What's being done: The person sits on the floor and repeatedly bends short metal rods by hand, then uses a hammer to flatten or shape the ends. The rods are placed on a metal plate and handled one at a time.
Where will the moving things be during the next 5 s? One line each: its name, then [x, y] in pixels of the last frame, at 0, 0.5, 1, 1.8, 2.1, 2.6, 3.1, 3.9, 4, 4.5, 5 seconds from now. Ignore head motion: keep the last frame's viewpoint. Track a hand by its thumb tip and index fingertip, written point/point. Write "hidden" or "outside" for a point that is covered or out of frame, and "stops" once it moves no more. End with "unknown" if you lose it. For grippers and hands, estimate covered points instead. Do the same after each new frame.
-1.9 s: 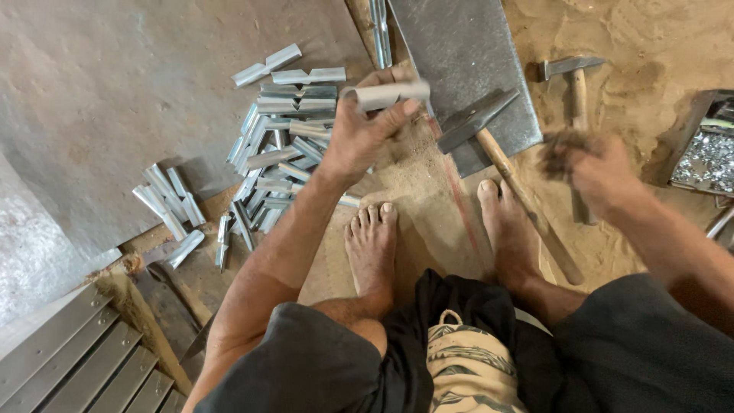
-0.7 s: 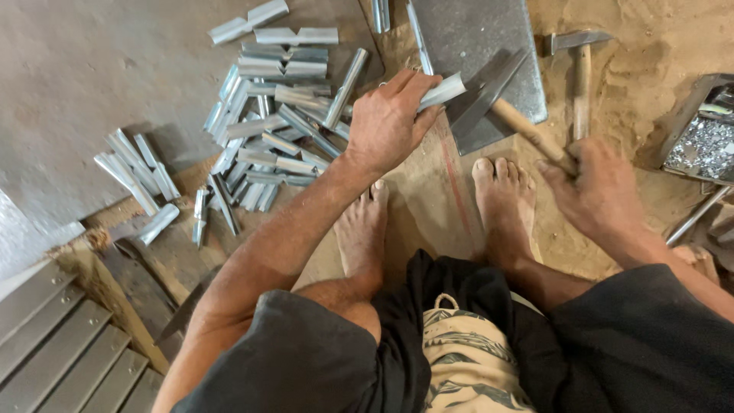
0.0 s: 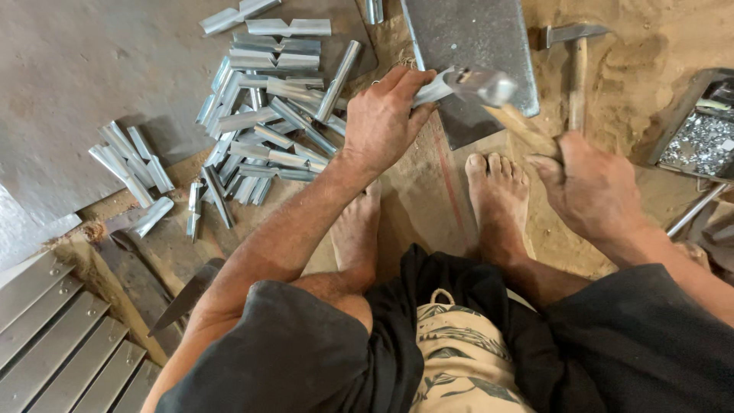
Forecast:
wooden-handled cross-peen hammer: [525, 130] [557, 105] [531, 94] [517, 86] [516, 86] [523, 84] [548, 92] [551, 77] [587, 96] [521, 123] [495, 110]
short galvanized metal channel piece: [422, 94] [420, 63] [428, 62] [424, 68] [425, 68] [427, 68] [426, 68] [424, 67] [424, 69] [190, 96] [139, 160]
short galvanized metal channel piece: [150, 217] [150, 217] [150, 217] [150, 217] [150, 217] [150, 217] [150, 217] [150, 217] [150, 217] [150, 217] [129, 222]
left hand: [434, 108]/[430, 77] [433, 79]/[427, 38] [434, 79]/[428, 40] [437, 83]/[429, 45] [437, 81]/[430, 45] [435, 83]/[428, 45] [437, 82]/[429, 47] [437, 83]/[427, 49] [435, 84]/[427, 49] [203, 91]/[162, 78] [158, 187]/[127, 180]
right hand: [532, 156]/[558, 151] [562, 143]/[582, 147] [547, 129]/[568, 136] [542, 129]/[569, 132] [544, 132]/[568, 135] [541, 125]/[569, 124] [545, 125]/[571, 130] [576, 116]/[568, 126] [561, 124]/[572, 118] [522, 161]/[518, 173] [474, 164]/[470, 175]

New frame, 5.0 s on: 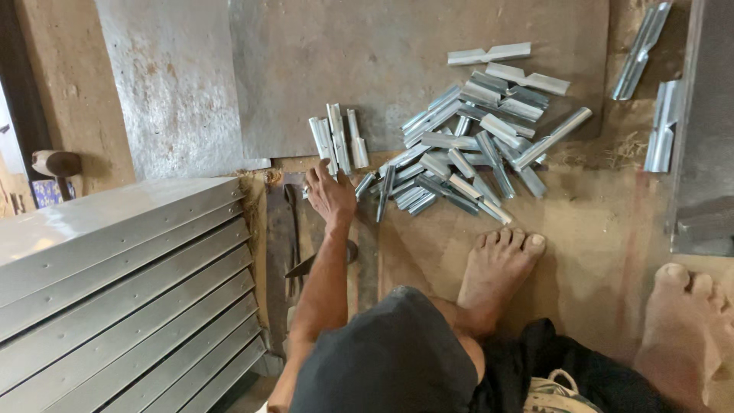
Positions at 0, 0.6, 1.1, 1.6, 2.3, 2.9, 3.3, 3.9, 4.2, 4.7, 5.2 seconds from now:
wooden-handled cross-peen hammer: [713, 226] [713, 226] [713, 226] [713, 226] outside outside outside outside outside outside outside
short galvanized metal channel piece: hidden hidden [458, 159] [617, 133] [653, 189] [653, 187] [659, 169] [666, 151] [666, 153] [668, 154] [663, 162]
left hand: [341, 165]/[324, 151] [354, 179]/[339, 174] [491, 178]/[471, 161] [610, 150]/[627, 110] [653, 204]/[668, 179] [657, 207]/[668, 178] [657, 188]/[673, 154] [665, 172]/[687, 139] [663, 171]/[688, 141] [664, 175]/[685, 142] [669, 179]/[676, 148]
right hand: [656, 274]/[643, 282] [682, 254]/[671, 260] outside [703, 158]/[714, 143] outside outside outside outside outside outside outside

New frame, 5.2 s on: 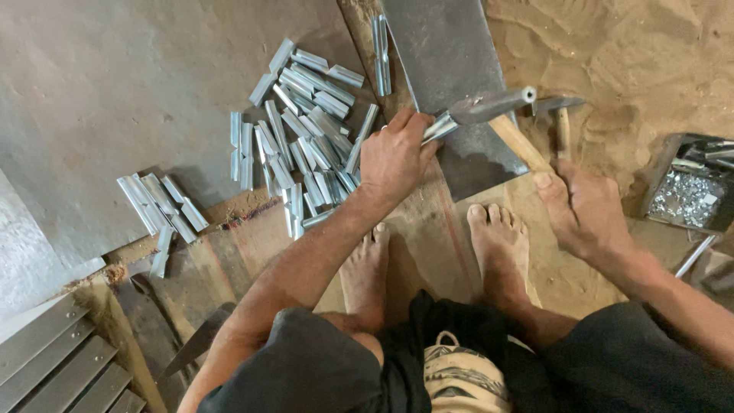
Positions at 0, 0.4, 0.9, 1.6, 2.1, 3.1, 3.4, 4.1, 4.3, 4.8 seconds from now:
wooden-handled cross-peen hammer: [522, 146] [532, 139] [512, 199] [512, 199] [512, 199] [511, 191] [517, 200] stops
short galvanized metal channel piece: [428, 134] [424, 133] [383, 130] [395, 146] [391, 155] [420, 144] [415, 155] [377, 151] [383, 149] [389, 147]
left hand: [437, 145]/[430, 122] [432, 143]/[423, 113] [411, 140]/[408, 117] [396, 159]/[397, 130] [392, 169]/[394, 141] [428, 154]/[424, 131] [421, 167]/[420, 141] [381, 161]/[378, 136] [385, 161]/[384, 134] [389, 163]/[389, 134]
right hand: [543, 184]/[553, 193] [529, 176]/[541, 171] [567, 170]/[555, 159] [513, 109]/[500, 98] [456, 112]/[465, 109] [507, 222]/[536, 214] [495, 136]/[497, 124] [456, 115]/[466, 107] [448, 116]/[458, 107] [443, 108]/[456, 100]

